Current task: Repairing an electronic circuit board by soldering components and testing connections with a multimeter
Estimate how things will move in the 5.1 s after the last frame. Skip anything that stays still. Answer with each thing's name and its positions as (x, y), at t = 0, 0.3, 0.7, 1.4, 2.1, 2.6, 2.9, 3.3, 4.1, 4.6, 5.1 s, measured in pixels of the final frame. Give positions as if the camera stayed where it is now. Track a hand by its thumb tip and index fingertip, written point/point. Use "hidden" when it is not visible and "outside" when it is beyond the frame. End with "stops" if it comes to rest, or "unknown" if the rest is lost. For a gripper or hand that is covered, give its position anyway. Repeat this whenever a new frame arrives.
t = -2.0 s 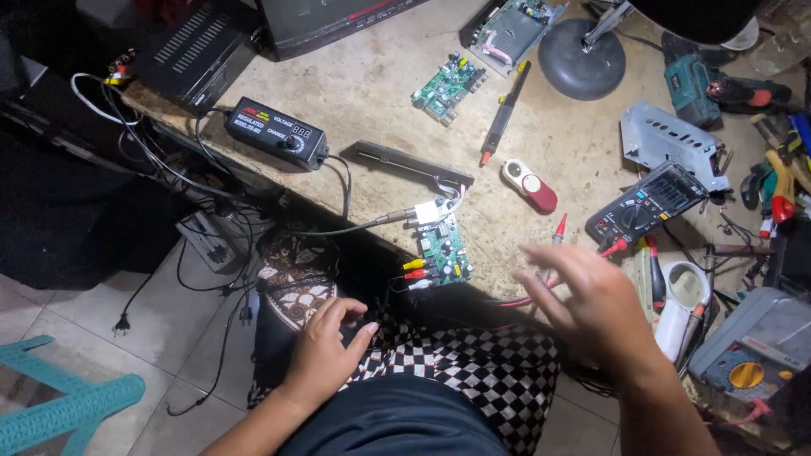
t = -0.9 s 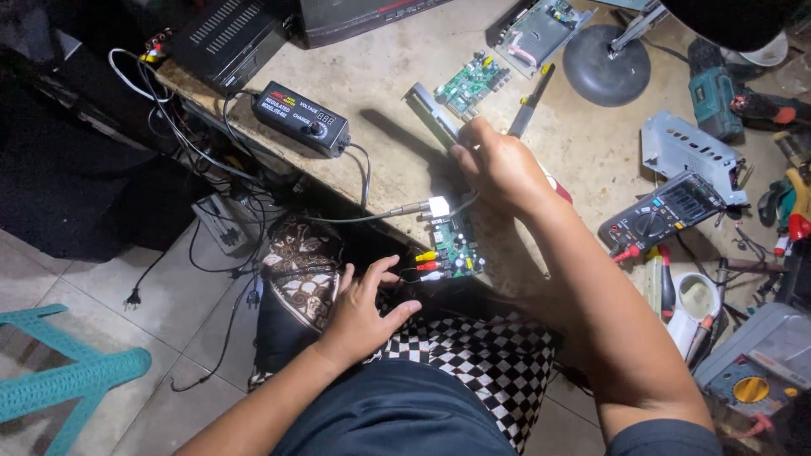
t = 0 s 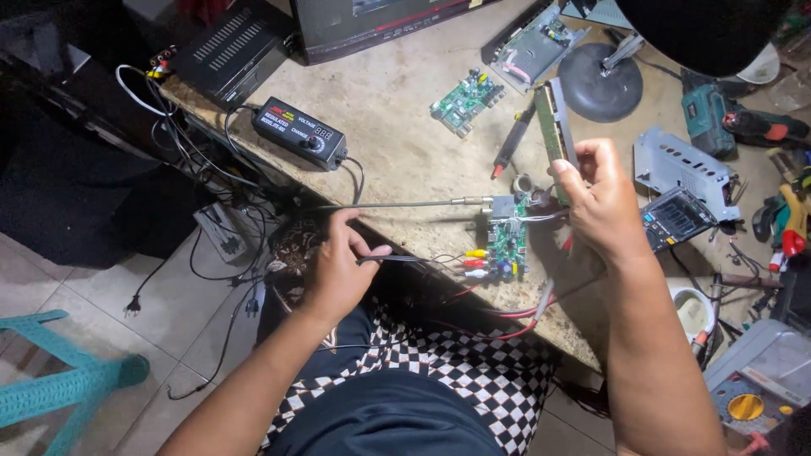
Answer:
black set-top box front panel: (558, 137) (507, 176) (450, 206) (457, 182) (494, 173) (482, 171) (481, 179) (479, 178) (481, 176) (477, 177) (459, 176)
green circuit board with silver tuner: (508, 238) (494, 256) (487, 270) (469, 265) (432, 217) (432, 217) (432, 217) (437, 204) (430, 206) (445, 213) (435, 216)
gray coaxial cable: (374, 205) (382, 221) (369, 218) (349, 181) (432, 98) (421, 99) (419, 108) (392, 98) stops
black RCA cable with colored plugs: (405, 258) (394, 260) (381, 268) (361, 225) (417, 144) (394, 137) (395, 160) (394, 123) stops
left hand: (383, 252)/(355, 214) (368, 231)/(357, 221) (361, 223)/(347, 220) (314, 221)/(301, 197) (429, 92)/(405, 88) (411, 84)/(390, 72) (405, 97)/(419, 66) (435, 248)/(428, 214) (417, 241)/(416, 199) (457, 239)/(456, 207) (451, 242)/(447, 186)
right hand: (560, 164)/(570, 154) (508, 210)/(515, 175) (472, 231)/(470, 199) (469, 219)/(479, 192) (483, 203)/(499, 198) (464, 192)/(479, 189) (469, 186)/(492, 170) (469, 185)/(492, 165) (466, 224)/(495, 166) (477, 213)/(494, 188) (471, 212)/(473, 180)

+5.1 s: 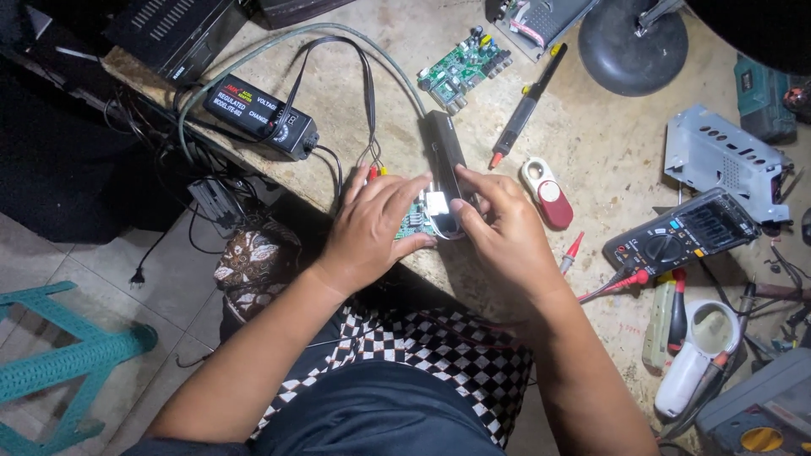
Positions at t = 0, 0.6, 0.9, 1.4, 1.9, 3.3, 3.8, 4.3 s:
black set-top box front panel: (447, 162) (475, 153) (475, 155) (470, 143) (472, 141) (465, 154) stops
green circuit board with silver tuner: (412, 215) (414, 216) (416, 215) (426, 202) (429, 199) (388, 186) stops
left hand: (434, 240)/(430, 176) (432, 245)/(426, 169) (425, 229)/(425, 172) (429, 201)/(437, 157) (432, 209)/(433, 167) unknown
right hand: (457, 207)/(461, 168) (467, 198)/(480, 169) (459, 204)/(479, 169) (466, 184)/(482, 159) (469, 189)/(489, 159) outside outside outside

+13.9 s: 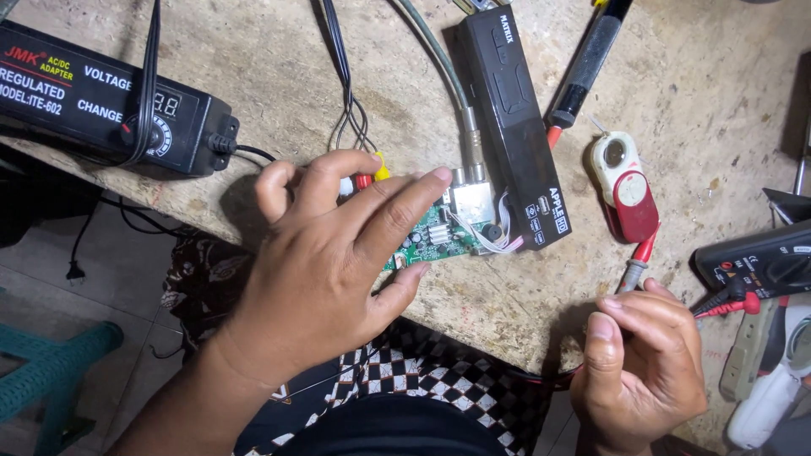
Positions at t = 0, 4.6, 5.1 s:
green circuit board with silver tuner: (428, 228) (403, 221) (403, 221)
right hand: (602, 315)/(608, 309) outside outside

